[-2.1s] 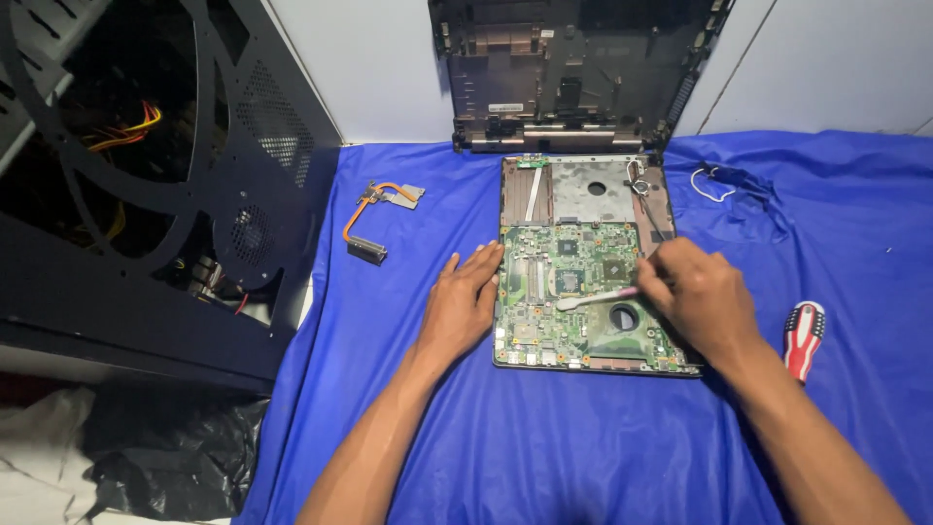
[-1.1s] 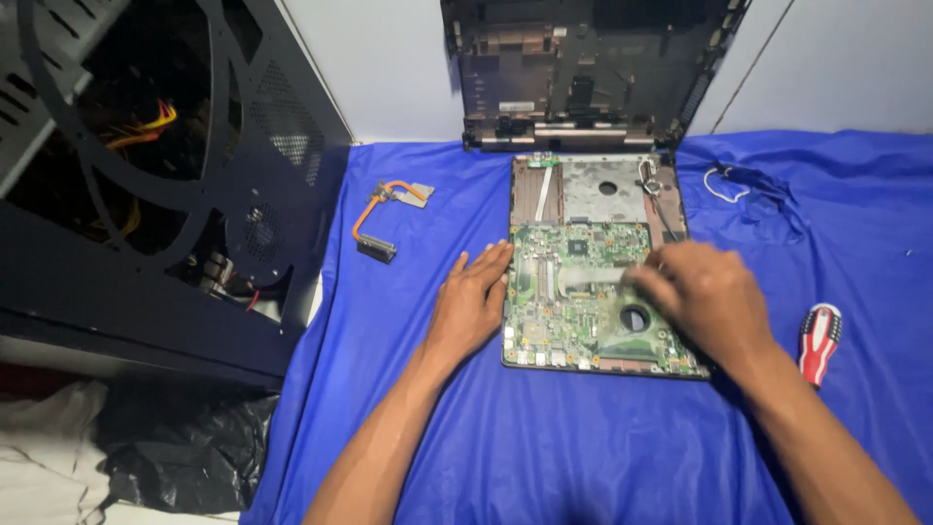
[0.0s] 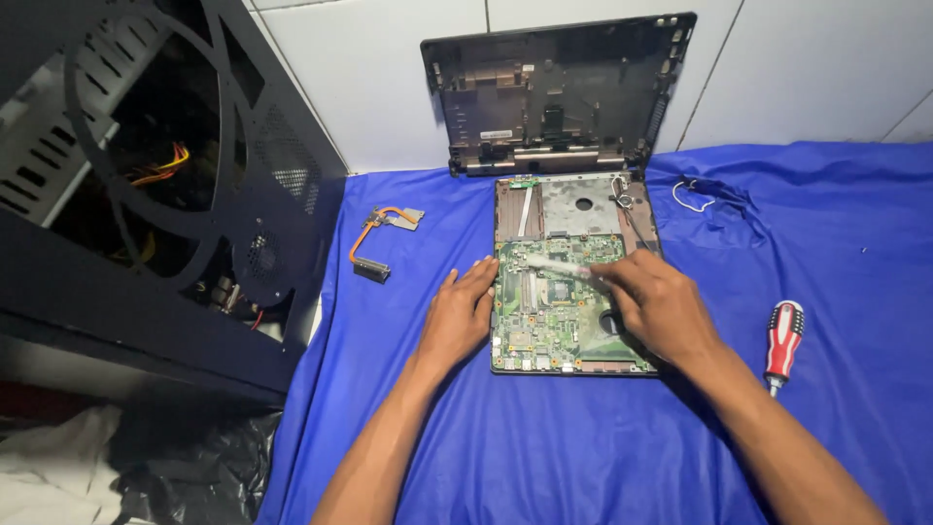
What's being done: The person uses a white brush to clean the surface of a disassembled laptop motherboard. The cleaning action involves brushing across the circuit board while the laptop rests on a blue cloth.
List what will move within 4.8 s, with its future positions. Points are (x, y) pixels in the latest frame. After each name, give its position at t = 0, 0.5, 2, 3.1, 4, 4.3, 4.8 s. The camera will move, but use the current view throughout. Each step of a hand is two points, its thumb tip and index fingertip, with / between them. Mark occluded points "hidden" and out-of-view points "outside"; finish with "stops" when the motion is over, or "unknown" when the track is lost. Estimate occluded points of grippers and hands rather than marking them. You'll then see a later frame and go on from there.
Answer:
white and pink toothbrush: (576, 270) (548, 254) (470, 284) (498, 272) (509, 274) (504, 283) (527, 317)
left hand: (492, 293)/(502, 262) (567, 275)/(565, 273) (455, 288)/(455, 286) (484, 280)/(487, 277) (493, 283)/(496, 281) (489, 290)/(491, 286) (510, 321)/(512, 315)
right hand: (608, 284)/(594, 273) (575, 317)/(573, 293) (622, 280)/(639, 232) stops

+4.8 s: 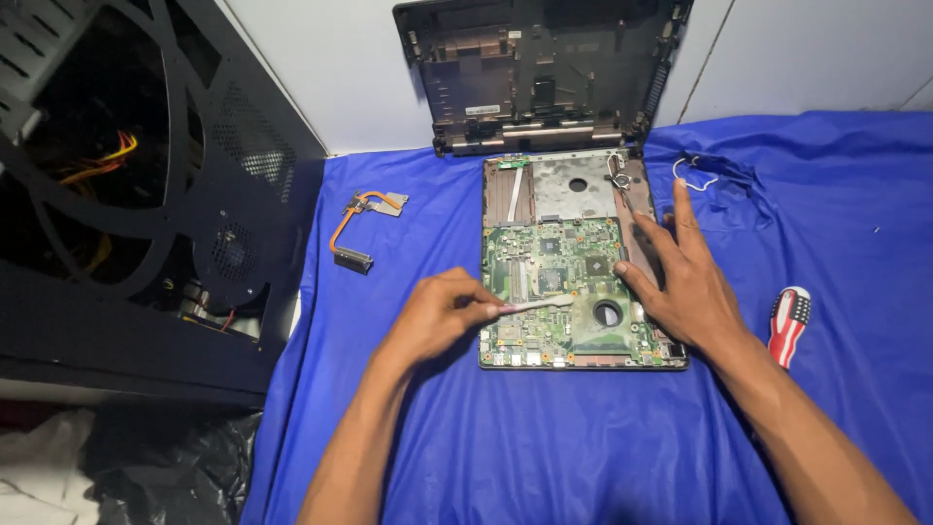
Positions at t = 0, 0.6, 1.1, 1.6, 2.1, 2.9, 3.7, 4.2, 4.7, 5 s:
white and pink toothbrush: (516, 308) (473, 311) (510, 324) (481, 327) (447, 316) (464, 315) (464, 344) (441, 309) (457, 304) (459, 261)
left hand: (498, 312)/(500, 305) (456, 313)/(456, 305) (490, 326)/(494, 319) (464, 324)/(466, 315) (428, 316)/(429, 308) (448, 316)/(449, 309) (445, 343)/(447, 334) (425, 311)/(427, 303) (440, 306)/(442, 297) (446, 268)/(448, 261)

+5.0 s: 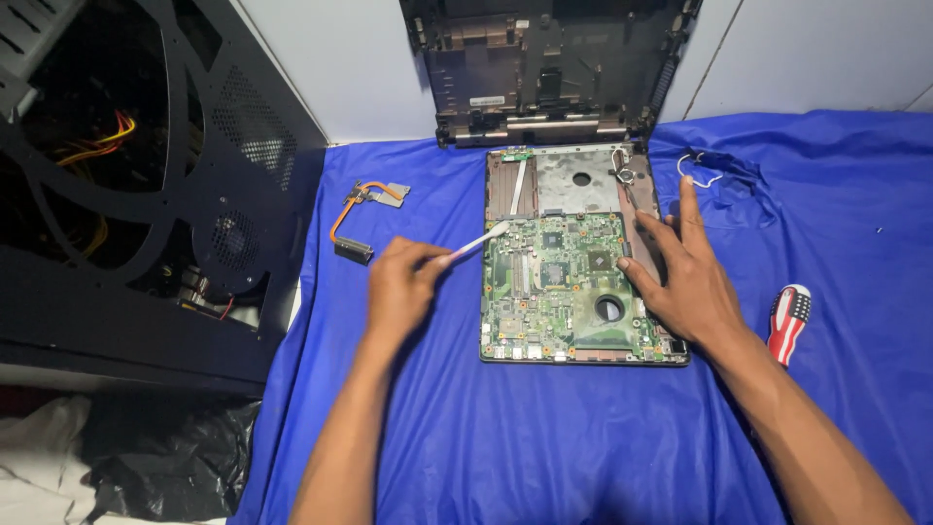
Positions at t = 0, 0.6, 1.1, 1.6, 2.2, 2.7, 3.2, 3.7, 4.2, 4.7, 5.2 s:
white and pink toothbrush: (462, 252) (475, 249) (481, 212) (593, 225) (567, 226) (613, 227) (641, 253) (659, 259) (626, 261) (624, 267) (625, 285)
left hand: (449, 259)/(451, 253) (460, 260)/(461, 256) (463, 249)/(465, 232) (536, 297)/(527, 280) (502, 277)/(488, 233) stops
right hand: (621, 265)/(637, 220) (623, 264)/(639, 220) (627, 258)/(626, 225) (585, 250)/(559, 245) (592, 227)/(586, 225) (634, 228)/(648, 225) (665, 255)/(668, 248) (682, 256)/(690, 260) (647, 264)/(658, 262) (652, 266)/(668, 275) (663, 252)/(690, 278)

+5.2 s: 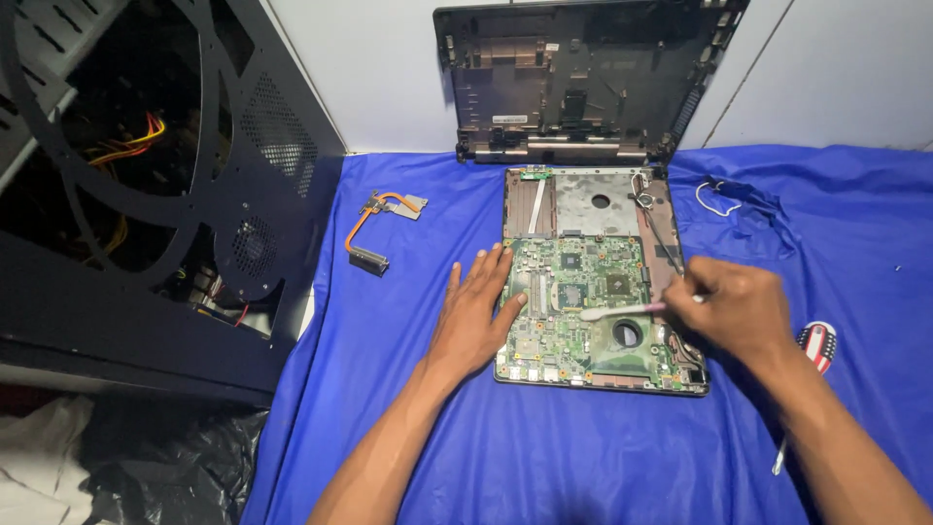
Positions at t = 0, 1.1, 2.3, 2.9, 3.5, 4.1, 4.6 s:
white and pink toothbrush: (644, 308) (640, 317) (608, 330) (565, 341) (545, 366) (513, 380) (522, 295)
left hand: (521, 296)/(509, 250) (522, 295)/(509, 248) (523, 294)/(510, 249) (511, 290)/(509, 248) (491, 297)/(506, 259) stops
right hand: (684, 277)/(712, 304) (672, 286)/(690, 308) (638, 299)/(667, 317) (588, 310)/(616, 330) (606, 442)/(555, 380) (520, 425)/(519, 383) (528, 330)/(528, 305)

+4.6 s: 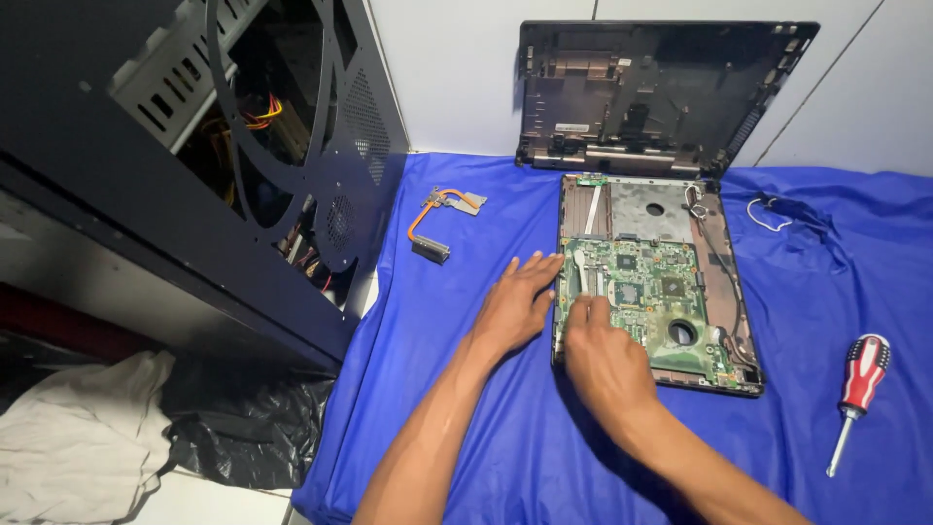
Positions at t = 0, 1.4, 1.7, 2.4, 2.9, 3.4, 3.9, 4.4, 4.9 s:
white and pink toothbrush: (585, 289) (703, 265) (698, 277) (669, 330) (676, 335) (678, 314) (712, 301) (724, 289) (746, 263)
right hand: (589, 322)/(590, 299) (745, 281)/(713, 258) (717, 278)/(727, 276) (695, 299)/(716, 316) (704, 302)/(722, 318) (711, 281)/(726, 302) (747, 276)/(766, 293) (749, 273)/(780, 294) (753, 265)/(781, 268)

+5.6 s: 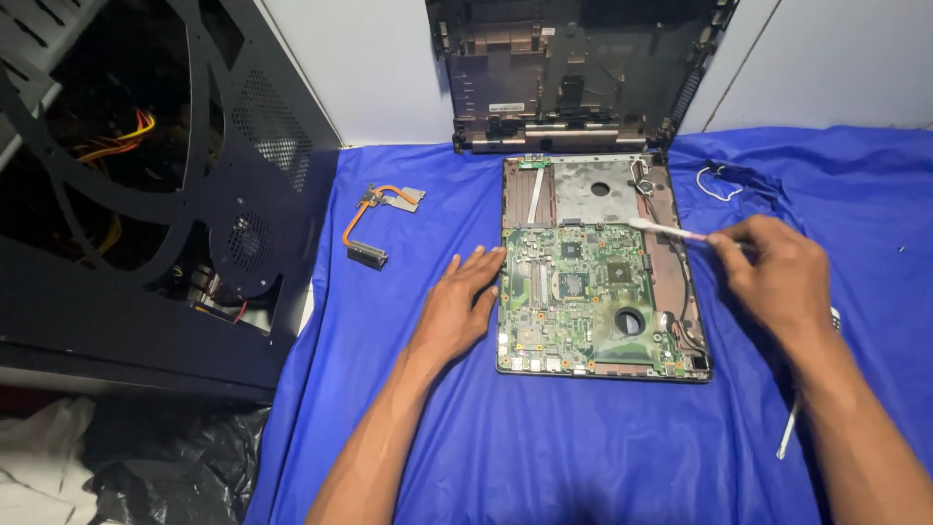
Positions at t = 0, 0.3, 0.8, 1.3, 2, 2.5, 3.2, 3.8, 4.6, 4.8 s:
white and pink toothbrush: (691, 236) (698, 251) (694, 260) (646, 255) (655, 252) (626, 243) (704, 241) (676, 261) (684, 271) (677, 282)
right hand: (716, 239)/(726, 239) (725, 254)/(736, 253) (720, 260)/(731, 260) (663, 260)/(676, 258) (672, 256)/(685, 257) (648, 257)/(642, 251) (742, 258)/(729, 241) (711, 268)/(697, 260) (717, 275)/(714, 269) (687, 276)/(713, 283)

